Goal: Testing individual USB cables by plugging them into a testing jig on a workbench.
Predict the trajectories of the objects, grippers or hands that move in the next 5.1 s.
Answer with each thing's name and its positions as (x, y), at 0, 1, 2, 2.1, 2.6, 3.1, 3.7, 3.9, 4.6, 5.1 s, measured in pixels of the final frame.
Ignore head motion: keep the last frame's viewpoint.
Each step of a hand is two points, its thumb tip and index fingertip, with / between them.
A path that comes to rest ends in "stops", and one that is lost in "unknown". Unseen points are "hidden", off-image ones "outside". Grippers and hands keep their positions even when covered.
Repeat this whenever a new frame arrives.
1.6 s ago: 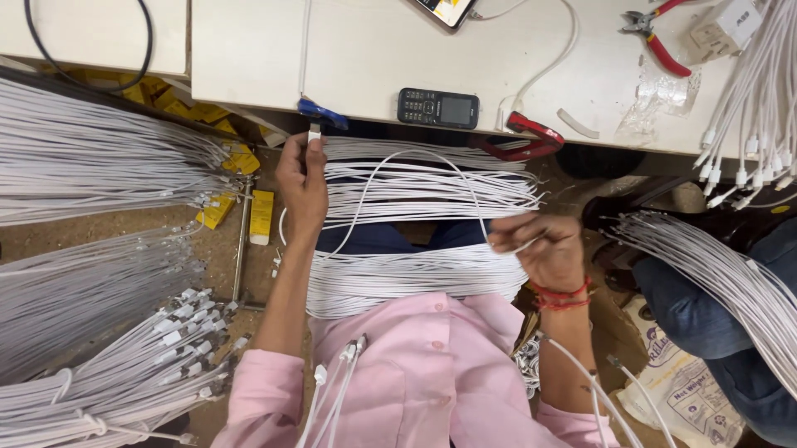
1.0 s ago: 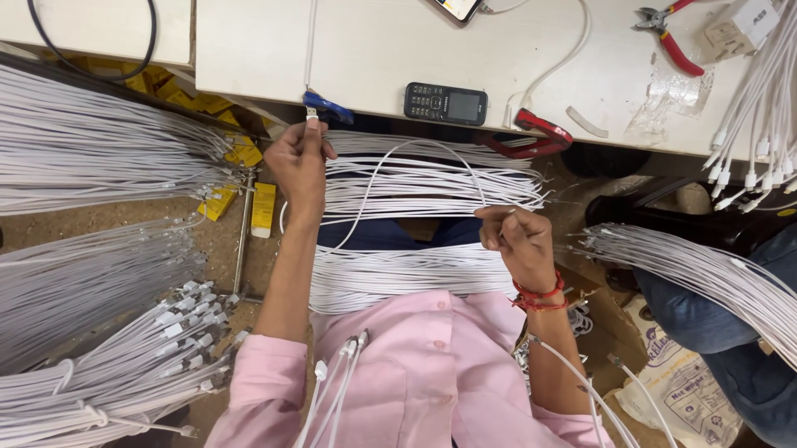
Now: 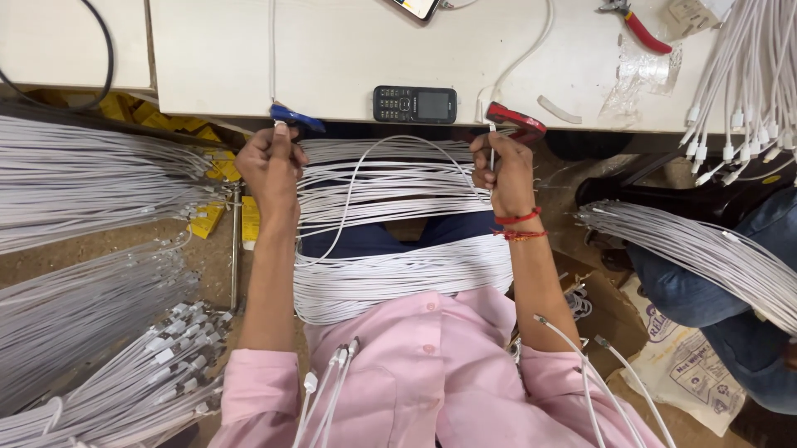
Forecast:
white USB cable: (349, 197) (348, 196) (348, 193) (347, 193) (347, 193) (347, 193) (346, 195) (346, 193) (393, 194) (391, 192)
left hand: (284, 124)/(298, 136) (283, 127)/(301, 139) (281, 124)/(299, 141) (281, 125)/(299, 141) (281, 124)/(299, 142) (281, 125)/(299, 143) (282, 125)/(299, 143) (281, 125)/(299, 143) (205, 188)/(228, 196) (79, 228)/(104, 203)
right hand: (495, 135)/(477, 149) (490, 130)/(472, 136) (493, 129)/(467, 138) (494, 128)/(469, 137) (494, 128)/(469, 138) (492, 126)/(470, 137) (490, 127)/(475, 142) (487, 144)/(474, 159) (685, 170)/(642, 163) (699, 191)/(668, 178)

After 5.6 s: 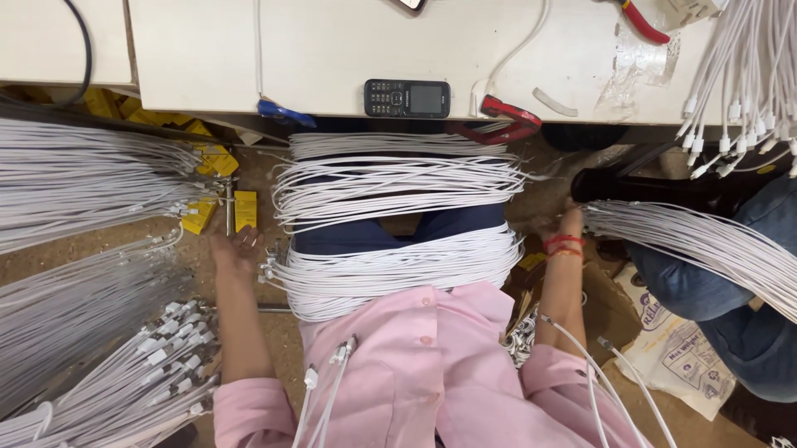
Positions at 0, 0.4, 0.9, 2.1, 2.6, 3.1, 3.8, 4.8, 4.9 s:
white USB cable: hidden hidden hidden (400, 237) (369, 248) (399, 270) (420, 295) (410, 301) (408, 300)
left hand: (217, 226)/(227, 223) (261, 196)/(248, 190) (351, 232)/(360, 230) (214, 239)/(234, 234) (121, 244)/(143, 225) (251, 164)/(271, 167) (286, 130)/(292, 133) (270, 119)/(302, 134) (269, 116)/(300, 133)
right hand: (572, 199)/(561, 203) (428, 265)/(428, 252) (414, 269)/(418, 260) (546, 232)/(552, 227) (591, 197)/(588, 193) (602, 184)/(593, 173) (534, 162)/(518, 159) (506, 159)/(489, 161) (506, 156)/(490, 157)

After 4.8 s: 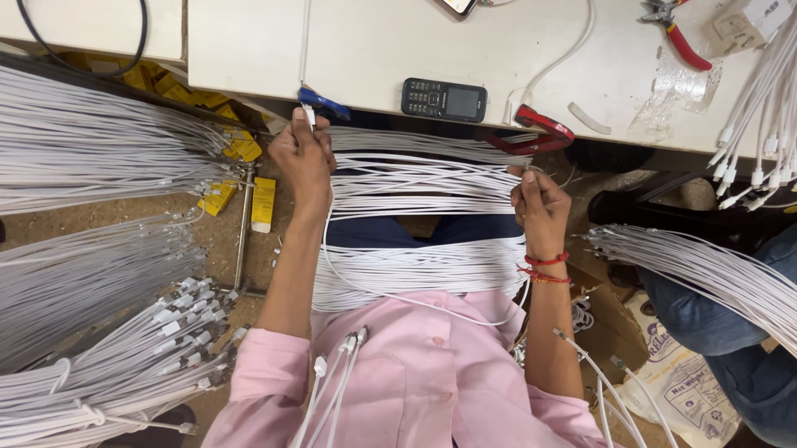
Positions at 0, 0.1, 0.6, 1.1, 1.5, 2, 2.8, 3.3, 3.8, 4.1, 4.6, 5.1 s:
right hand: (529, 172)/(511, 172) (530, 168)/(512, 168) (518, 142)/(508, 145) (518, 135)/(506, 140) (519, 130)/(507, 137) (516, 129)/(504, 133) (516, 127)/(498, 135) (519, 124)/(498, 133) (519, 124)/(499, 133) (519, 124)/(499, 134) (517, 125)/(500, 137) (522, 161)/(502, 169)

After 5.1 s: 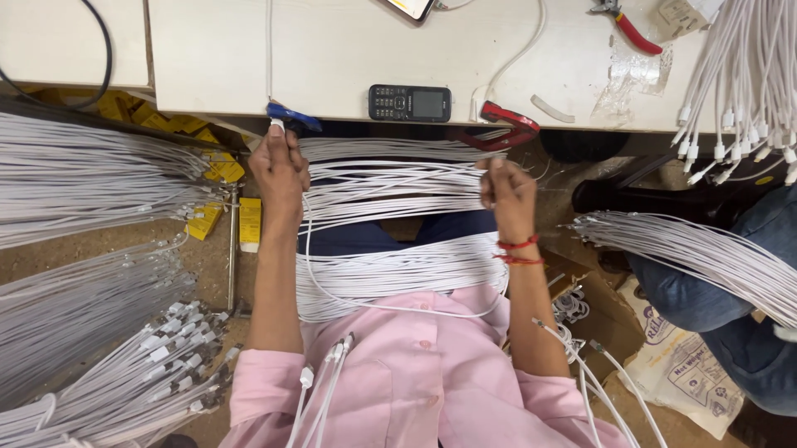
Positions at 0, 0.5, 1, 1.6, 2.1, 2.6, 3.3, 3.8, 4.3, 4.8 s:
white USB cable: (398, 309) (422, 311) (389, 212) (402, 166) hidden hidden hidden hidden hidden hidden
white USB cable: hidden hidden hidden hidden hidden hidden (398, 249) (398, 251) (416, 263) (434, 298)
left hand: (274, 124)/(298, 147) (293, 167)/(313, 193) outside/(43, 247) (220, 252)/(230, 241) (254, 207)/(233, 207) (347, 243)/(366, 259) (244, 269)/(258, 259) (198, 258)/(211, 239) (186, 232)/(212, 221) (283, 164)/(304, 166)
right hand: (496, 161)/(478, 170) (592, 154)/(575, 148) (744, 159)/(721, 136) (585, 198)/(567, 201) (422, 267)/(422, 258) (417, 259)/(418, 252) (523, 235)/(529, 232) (562, 240)/(563, 230) (636, 218)/(627, 212) (570, 197)/(558, 184)

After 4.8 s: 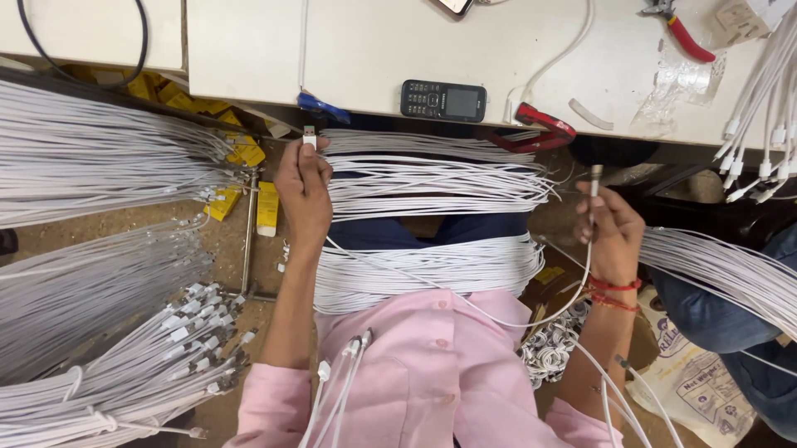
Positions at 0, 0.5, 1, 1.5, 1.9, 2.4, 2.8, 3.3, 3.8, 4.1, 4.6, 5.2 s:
white USB cable: (448, 291) (429, 280) (418, 275) (414, 269) (413, 267) stops
left hand: (307, 144)/(327, 147) (317, 149)/(347, 156) (320, 127)/(324, 134) (314, 115)/(316, 124) (319, 110)/(318, 118) (319, 110)/(317, 118) (317, 106)/(315, 115) (317, 107)/(315, 116) (319, 110)/(314, 117) (311, 105)/(329, 121) (311, 105)/(327, 127) (312, 105)/(327, 128)
right hand: (596, 199)/(584, 185) (541, 175)/(532, 160) (530, 172)/(519, 164) (520, 168)/(510, 162) (516, 167)/(505, 169) (526, 143)/(517, 152) (523, 128)/(513, 137) (523, 128)/(511, 138) (522, 125)/(511, 131) (519, 123)/(506, 132) stops

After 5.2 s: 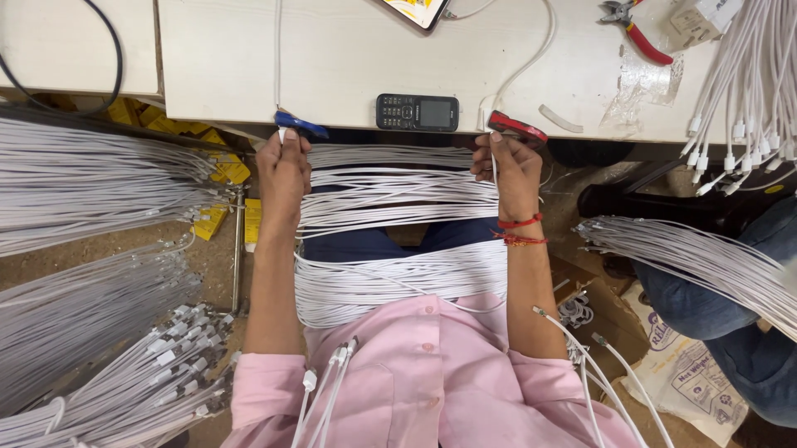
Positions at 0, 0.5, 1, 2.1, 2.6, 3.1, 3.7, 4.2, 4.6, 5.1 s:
white USB cable: (395, 279) (395, 279) (394, 279) (394, 279) (418, 282) (410, 226) hidden hidden hidden hidden
left hand: (290, 129)/(306, 150) (290, 129)/(307, 151) (290, 128)/(307, 150) (289, 130)/(305, 151) (272, 182)/(293, 197) outside/(59, 267) (209, 226)/(234, 235) (273, 202)/(262, 194) (377, 266)/(410, 287) (236, 274)/(254, 272)
right hand: (496, 135)/(480, 144) (495, 135)/(479, 148) (495, 136)/(480, 148) (487, 169)/(473, 178) (577, 165)/(560, 162) (781, 177)/(755, 161) (608, 200)/(600, 196) (435, 282)/(438, 274) (426, 274)/(437, 265) (542, 243)/(546, 238)

